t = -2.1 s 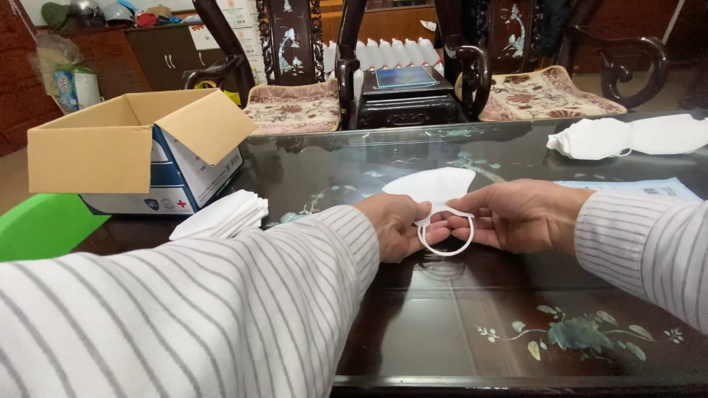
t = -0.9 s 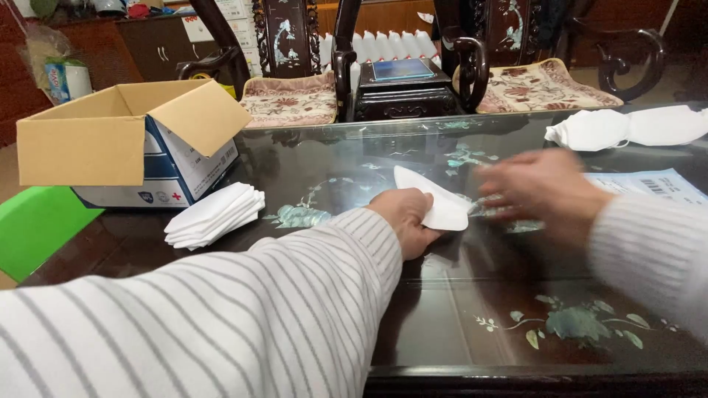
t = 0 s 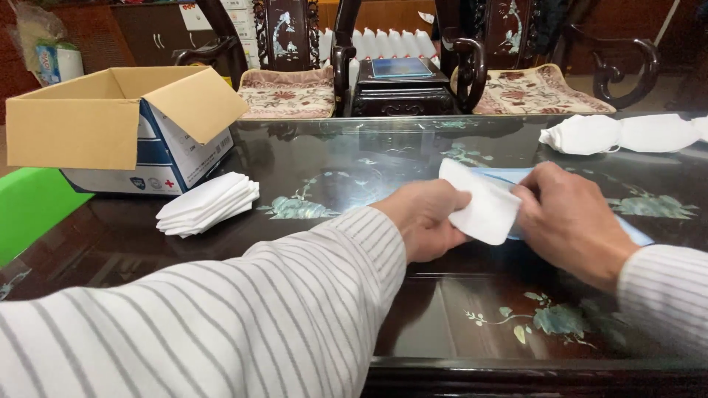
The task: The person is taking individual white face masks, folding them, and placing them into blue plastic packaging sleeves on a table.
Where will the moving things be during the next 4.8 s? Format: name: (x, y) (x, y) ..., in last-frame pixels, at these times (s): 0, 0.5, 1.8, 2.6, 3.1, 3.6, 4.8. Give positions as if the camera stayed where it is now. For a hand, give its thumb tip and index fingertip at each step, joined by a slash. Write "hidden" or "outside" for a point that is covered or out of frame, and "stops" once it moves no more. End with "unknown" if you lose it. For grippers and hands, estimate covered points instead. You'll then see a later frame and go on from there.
blue plastic mask sleeve: (542, 203) (501, 219) (546, 220) (656, 209) (651, 209) (671, 197) (671, 197)
white face mask: (481, 203) (446, 221) hidden hidden hidden hidden hidden
white face mask: (205, 196) (205, 196) (205, 196) (205, 196) (207, 194) (269, 140) (436, 184)
left hand: (465, 199)/(463, 189) (442, 203)/(455, 197) (409, 203)/(417, 206) (255, 177)/(248, 173) (206, 213)/(163, 194) (248, 143)/(247, 146) (432, 199)/(436, 211)
right hand: (514, 188)/(522, 204) (486, 181)/(491, 183) (484, 207)/(483, 197) (637, 201)/(640, 194) (634, 201)/(642, 189) (626, 139)/(632, 145) (451, 198)/(448, 207)

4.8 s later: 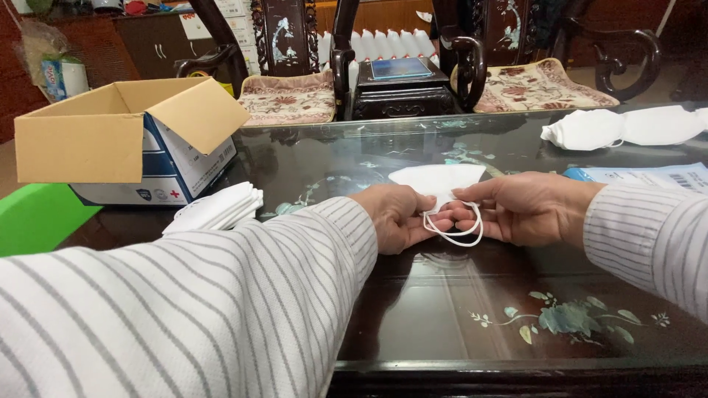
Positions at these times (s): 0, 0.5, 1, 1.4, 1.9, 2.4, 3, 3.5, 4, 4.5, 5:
blue plastic mask sleeve: (647, 180) (647, 180) (647, 180) (651, 200) (599, 191) (511, 217) (521, 222) (537, 217) (530, 213) (666, 201) (658, 199)
white face mask: (438, 182) (443, 201) (442, 202) (445, 203) (458, 202) (464, 218) hidden hidden hidden hidden hidden
left hand: (434, 198)/(439, 209) (414, 192)/(431, 188) (431, 192)/(433, 187) (434, 197)/(436, 192) (443, 196)/(448, 191) (461, 226)/(451, 212) (464, 234)/(469, 235) (475, 250)/(475, 251) (426, 199)/(427, 200) (380, 200)/(387, 197) (214, 199)/(206, 200)
right hand: (453, 197)/(451, 206) (460, 198)/(447, 205) (548, 161)/(565, 159) (605, 203)/(638, 193) (606, 174)/(611, 182) (484, 188)/(490, 212) (506, 197)/(499, 172) (505, 200)/(499, 189) (498, 208)/(502, 205) (649, 190)/(664, 208) (645, 187)/(657, 205)

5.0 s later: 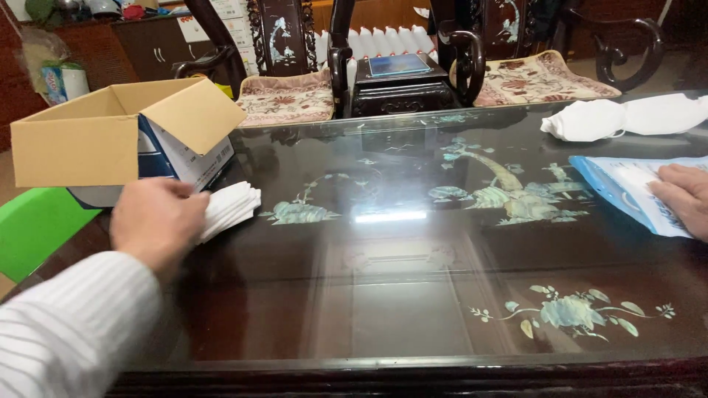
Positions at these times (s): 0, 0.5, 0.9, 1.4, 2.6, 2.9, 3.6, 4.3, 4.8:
blue plastic mask sleeve: (650, 192) (640, 181) (640, 181) (640, 181) (640, 181) (640, 181) (640, 181) (587, 184) (482, 198)
white face mask: (225, 202) (212, 204) (279, 134) (433, 179) (438, 162) (452, 175) (442, 192) (446, 195) (458, 208)
left hand: (211, 201)/(204, 202) (205, 227)/(176, 214) (259, 147)/(253, 158) (392, 201)/(396, 192) (430, 194)/(434, 200) (428, 199)/(434, 192) (434, 184)/(429, 180) (434, 189)/(433, 182) (460, 220)/(438, 212)
right hand: (648, 179)/(660, 197) (648, 180)/(656, 196) (645, 180)/(652, 196) (650, 181)/(670, 166) (456, 188)/(455, 193) (474, 185)/(449, 190) (524, 151)/(538, 154) (597, 174)/(600, 188) (475, 178)/(486, 202)

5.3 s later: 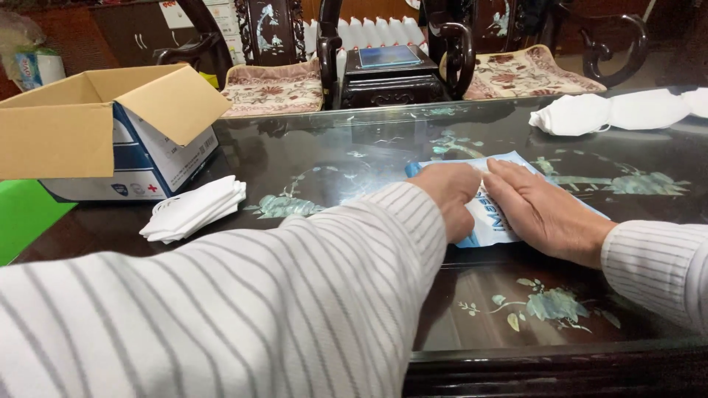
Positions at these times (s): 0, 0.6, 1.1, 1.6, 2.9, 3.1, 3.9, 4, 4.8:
blue plastic mask sleeve: (503, 200) (501, 201) (501, 202) (507, 206) (656, 190) (656, 192) (654, 200) stops
white face mask: (193, 202) (193, 202) (193, 202) (193, 202) (193, 202) (193, 202) (238, 124) (316, 117) (404, 159)
left hand: (457, 213)/(467, 211) (424, 237)/(439, 231) (462, 232)/(457, 221) (427, 188)/(417, 191) (318, 189)/(318, 183) (182, 215)/(173, 219) (225, 139)/(225, 137) (296, 121)/(293, 119) (399, 184)/(403, 194)
right hand: (488, 178)/(482, 161) (492, 186)/(485, 164) (486, 184)/(476, 184) (472, 195)/(483, 212) (658, 184)/(664, 167) unknown

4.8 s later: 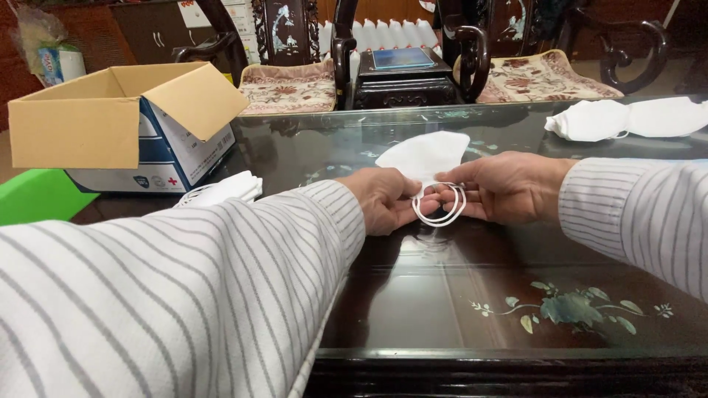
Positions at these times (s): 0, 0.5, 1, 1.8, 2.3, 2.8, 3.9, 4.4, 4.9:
blue plastic mask sleeve: (681, 202) (681, 202) (681, 202) (605, 187) (491, 200) (500, 201) (466, 196) stops
white face mask: (426, 157) (426, 185) (422, 185) (426, 186) (439, 203) hidden hidden hidden hidden
left hand: (418, 182)/(422, 193) (411, 172)/(417, 179) (414, 171)/(410, 181) (418, 180)/(416, 178) (434, 169)/(422, 181) (465, 211)/(476, 185) (454, 231)/(452, 229) (438, 233)/(439, 232) (448, 225)/(438, 213)
right hand: (441, 181)/(438, 185) (444, 179)/(440, 186) (444, 171)/(459, 171) (596, 180)/(605, 185) (458, 171)/(461, 183) (494, 176)/(495, 156) (479, 187)/(476, 166) (476, 188)/(471, 174) (474, 191)/(472, 168)

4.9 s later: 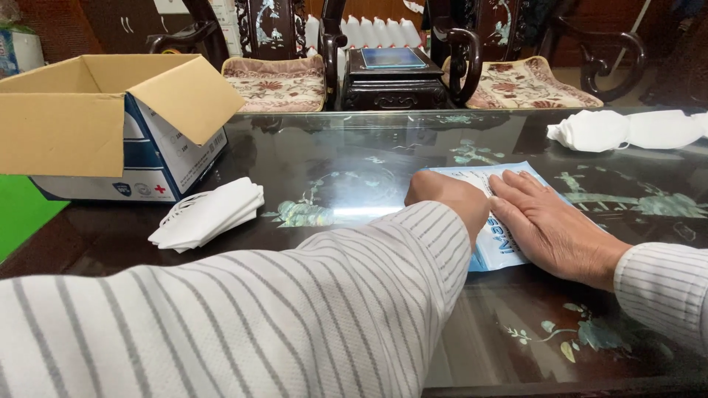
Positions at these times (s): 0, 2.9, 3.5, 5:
blue plastic mask sleeve: (500, 214) (677, 188) stops
white face mask: (208, 210) (262, 128) (442, 180) (441, 199)
left hand: (467, 240)/(454, 227) (236, 138)/(230, 137) (433, 188)/(427, 188) (424, 187)/(432, 179)
right hand: (495, 205)/(487, 179) (638, 90)/(626, 117) (460, 178)/(457, 185) (458, 193)/(452, 196)

